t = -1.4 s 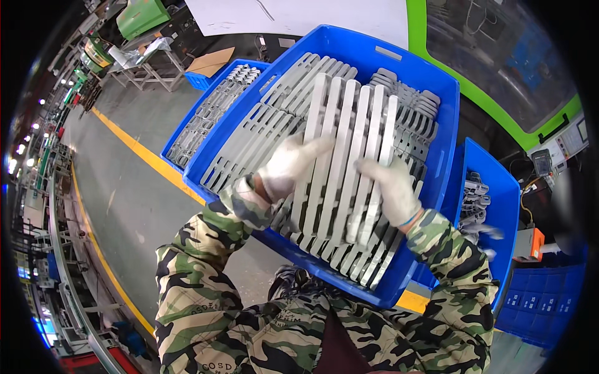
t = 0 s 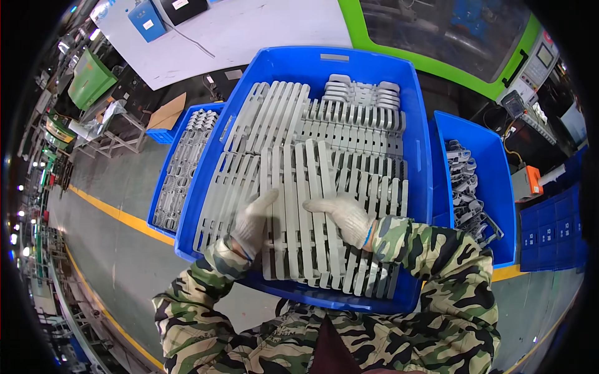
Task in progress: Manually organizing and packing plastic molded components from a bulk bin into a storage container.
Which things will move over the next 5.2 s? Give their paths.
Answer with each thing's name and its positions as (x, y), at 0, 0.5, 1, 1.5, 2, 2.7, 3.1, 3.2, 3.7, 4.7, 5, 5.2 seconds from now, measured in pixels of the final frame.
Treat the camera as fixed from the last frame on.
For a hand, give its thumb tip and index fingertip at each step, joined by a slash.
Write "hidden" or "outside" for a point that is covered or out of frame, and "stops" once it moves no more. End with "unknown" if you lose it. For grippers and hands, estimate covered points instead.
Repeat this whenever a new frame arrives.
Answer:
bundle of long gray plastic parts: (299, 210) (306, 206) (329, 116) (328, 122) (326, 121) (324, 125) (326, 125) (324, 125) (320, 125) (331, 123) stops
left hand: (277, 190)/(286, 190) (278, 212)/(278, 211) (313, 99)/(307, 96) (307, 112)/(300, 114) (306, 112)/(300, 112) (301, 114)/(296, 113) (295, 123)/(291, 114) (294, 126)/(291, 117) (297, 139)/(292, 130) (289, 193)/(287, 171) (284, 199)/(281, 183) (283, 191)/(280, 177)
right hand: (308, 204)/(313, 209) (321, 202)/(328, 208) (345, 105)/(341, 107) (338, 115)/(337, 118) (335, 114)/(337, 119) (332, 118)/(333, 123) (332, 121)/(332, 125) (331, 122)/(332, 126) (335, 116)/(337, 126) (349, 110)/(349, 120) (342, 114)/(345, 122) (347, 111)/(349, 121)

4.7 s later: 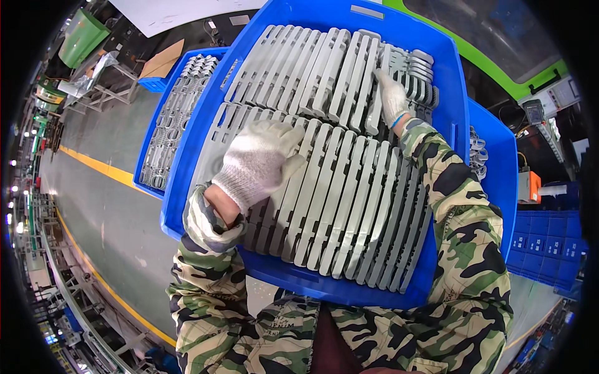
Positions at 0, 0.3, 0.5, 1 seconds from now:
left hand: (297, 160)/(297, 134) (288, 165)/(286, 145) (289, 156)/(286, 139) (283, 152)/(275, 141)

